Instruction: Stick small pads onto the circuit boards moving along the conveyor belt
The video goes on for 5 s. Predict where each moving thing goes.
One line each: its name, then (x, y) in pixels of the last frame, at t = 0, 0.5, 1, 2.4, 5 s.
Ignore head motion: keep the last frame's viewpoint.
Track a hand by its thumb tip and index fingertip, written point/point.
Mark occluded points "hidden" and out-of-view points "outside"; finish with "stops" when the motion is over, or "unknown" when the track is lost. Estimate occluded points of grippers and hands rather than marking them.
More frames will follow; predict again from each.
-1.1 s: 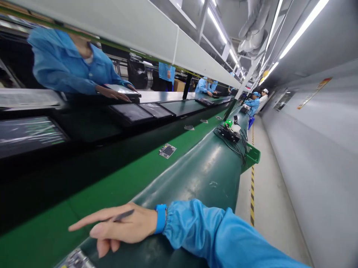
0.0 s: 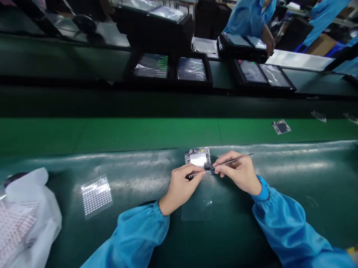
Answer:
metal tweezers: (230, 160) (227, 161) (226, 142) (202, 146) (193, 139)
right hand: (214, 168)/(216, 167) (211, 168)/(215, 168) (208, 150)/(212, 151) (190, 151)/(194, 152) (184, 139)/(180, 137)

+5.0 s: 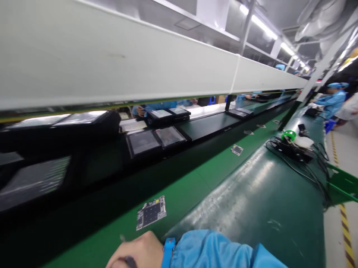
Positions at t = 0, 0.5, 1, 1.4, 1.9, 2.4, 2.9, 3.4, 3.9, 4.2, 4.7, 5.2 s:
metal tweezers: (129, 258) (135, 265) (137, 261) (143, 257) outside outside outside (142, 255) outside outside outside outside
small circuit board: hidden hidden hidden hidden hidden hidden hidden hidden outside outside (152, 216) (152, 216)
right hand: outside outside outside outside outside outside outside (118, 265)/(124, 267) outside outside outside outside

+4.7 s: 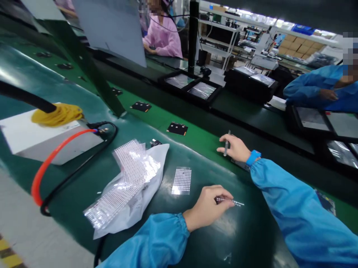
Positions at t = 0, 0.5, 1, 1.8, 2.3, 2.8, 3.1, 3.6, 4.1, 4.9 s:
metal tweezers: (227, 145) (202, 134) (222, 135) (298, 202) (297, 204) (293, 202) (292, 201) (293, 171) (282, 163) (290, 168)
narrow strip of small pads: (229, 201) (227, 203) (228, 200) (254, 198) stops
small circuit board: (177, 129) (185, 132) (219, 140) (296, 170) stops
left hand: (233, 203)/(234, 202) (234, 206)/(235, 204) (232, 203)/(233, 204) (259, 199)/(259, 200) (263, 199)/(263, 202) (262, 198)/(261, 202) (261, 198)/(261, 202) (260, 197)/(261, 202) stops
right hand: (217, 149)/(219, 142) (196, 139)/(197, 134) (216, 143)/(218, 134) (281, 197)/(278, 195) (279, 201)/(278, 205) (277, 200)/(275, 202) (275, 199)/(274, 201) (278, 169)/(279, 172) (271, 162)/(273, 164) (278, 167)/(279, 168)

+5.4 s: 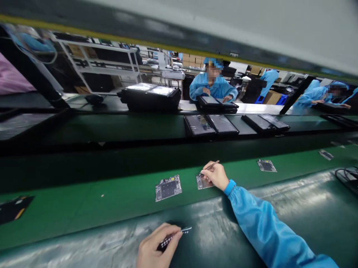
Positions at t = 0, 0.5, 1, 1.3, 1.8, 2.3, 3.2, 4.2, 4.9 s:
metal tweezers: (210, 167) (219, 164) (199, 198) (197, 207) (200, 207) (200, 210) (212, 177) (211, 167) (217, 168)
right hand: (201, 171)/(205, 170) (207, 166)/(211, 167) (185, 210)/(190, 206) (187, 212)/(192, 211) (185, 221)/(189, 222) (185, 223)/(189, 225) (198, 182)/(202, 184) (202, 171)/(206, 171) (208, 172)/(211, 174)

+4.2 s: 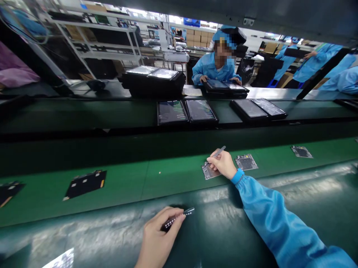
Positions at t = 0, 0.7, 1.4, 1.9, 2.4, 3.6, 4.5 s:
metal tweezers: (216, 155) (222, 157) (221, 161) (215, 181) (205, 211) (203, 211) (211, 187)
left hand: (182, 214)/(184, 217) (182, 213)/(183, 216) (182, 214)/(183, 216) (184, 217)/(184, 217) (186, 223)/(190, 219) (185, 217)/(188, 217) (181, 216)/(185, 219)
right hand: (207, 159)/(211, 159) (213, 160)/(216, 162) (226, 171)/(216, 164) (196, 208)/(193, 198) (196, 217)/(193, 219) (193, 221)/(191, 213) (207, 185)/(206, 189)

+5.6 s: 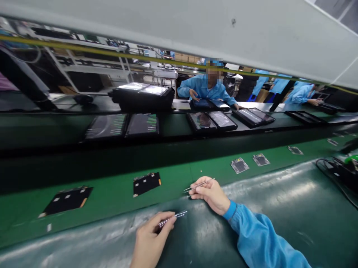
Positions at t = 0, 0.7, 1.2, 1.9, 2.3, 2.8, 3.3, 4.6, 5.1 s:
metal tweezers: (199, 185) (196, 200) (197, 200) (200, 189) (201, 170) (188, 168) (201, 162) (205, 160) (208, 164)
small circuit board: (147, 183) (147, 183) (147, 183) (147, 183) (147, 183) (174, 177) (199, 169) (200, 174) (200, 174)
right hand: (196, 188)/(197, 184) (187, 206)/(188, 208) (187, 206)/(187, 210) (193, 195)/(194, 194) (193, 172)/(190, 171) (182, 184)/(181, 170) (197, 176)/(191, 163) (198, 162)/(201, 164) (201, 165)/(204, 167)

